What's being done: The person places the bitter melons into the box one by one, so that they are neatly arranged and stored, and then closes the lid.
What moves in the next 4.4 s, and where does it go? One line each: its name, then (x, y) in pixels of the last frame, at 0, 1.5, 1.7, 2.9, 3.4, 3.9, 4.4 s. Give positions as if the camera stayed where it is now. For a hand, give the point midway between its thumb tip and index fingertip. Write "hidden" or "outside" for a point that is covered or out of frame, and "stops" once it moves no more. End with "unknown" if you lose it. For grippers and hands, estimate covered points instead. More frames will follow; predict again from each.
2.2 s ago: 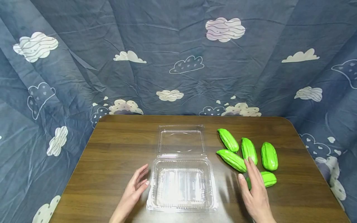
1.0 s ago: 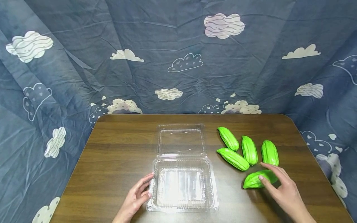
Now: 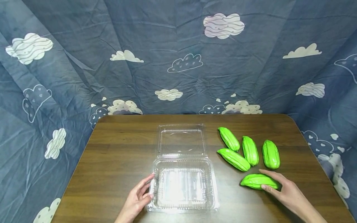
green bitter melon: (259, 181) (249, 182) (246, 180) (224, 176) (210, 176) (201, 175) (193, 173)
right hand: (264, 177) (254, 179) (251, 177) (231, 174) (218, 175) (210, 174) (201, 172)

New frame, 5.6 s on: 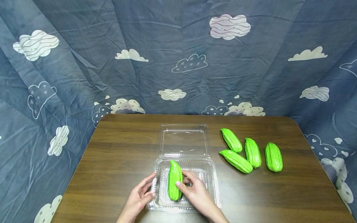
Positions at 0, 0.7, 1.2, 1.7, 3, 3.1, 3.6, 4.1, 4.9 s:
green bitter melon: (175, 181) (169, 185) (165, 185) (164, 186) (165, 185) (164, 185) (171, 183) stops
right hand: (183, 176) (175, 180) (172, 179) (173, 177) (175, 176) (176, 176) (182, 177) (197, 179) (225, 171)

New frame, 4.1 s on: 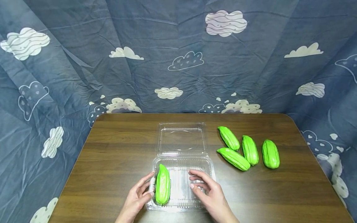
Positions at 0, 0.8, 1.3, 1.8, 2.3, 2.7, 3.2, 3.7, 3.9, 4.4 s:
green bitter melon: (234, 159) (234, 159) (234, 159) (234, 159) (232, 158) (232, 159) (231, 160) (231, 164) (232, 166) (231, 160)
right hand: (195, 178) (223, 169) (234, 161) (236, 155) (234, 154) (235, 155) (235, 156) (236, 159) (237, 160) (237, 156)

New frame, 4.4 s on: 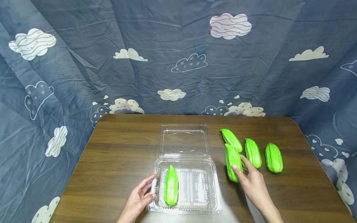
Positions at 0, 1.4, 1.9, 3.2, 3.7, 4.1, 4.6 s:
green bitter melon: (233, 163) (188, 184) (185, 186) (178, 186) stops
right hand: (240, 159) (194, 179) (190, 179) (183, 177) (187, 176) (192, 174) (210, 172)

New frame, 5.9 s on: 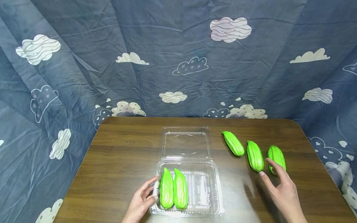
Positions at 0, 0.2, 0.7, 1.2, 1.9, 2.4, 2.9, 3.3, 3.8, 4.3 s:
green bitter melon: (277, 160) (277, 160) (277, 160) (276, 160) (276, 162) (277, 161) (268, 161) (259, 163) (244, 167) (231, 169)
right hand: (268, 164) (274, 162) (282, 158) (284, 157) (283, 158) (283, 161) (274, 162) (265, 165) (251, 169) (237, 171)

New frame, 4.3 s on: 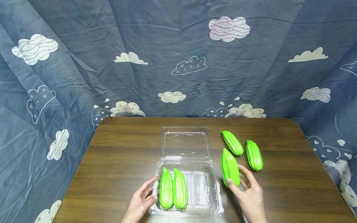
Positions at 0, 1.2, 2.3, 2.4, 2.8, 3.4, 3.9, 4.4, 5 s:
green bitter melon: (230, 168) (201, 180) (195, 185) (194, 185) (194, 186) (192, 188) stops
right hand: (236, 171) (209, 180) (202, 181) (201, 181) (201, 180) (198, 181) (198, 183) (200, 182) (201, 177)

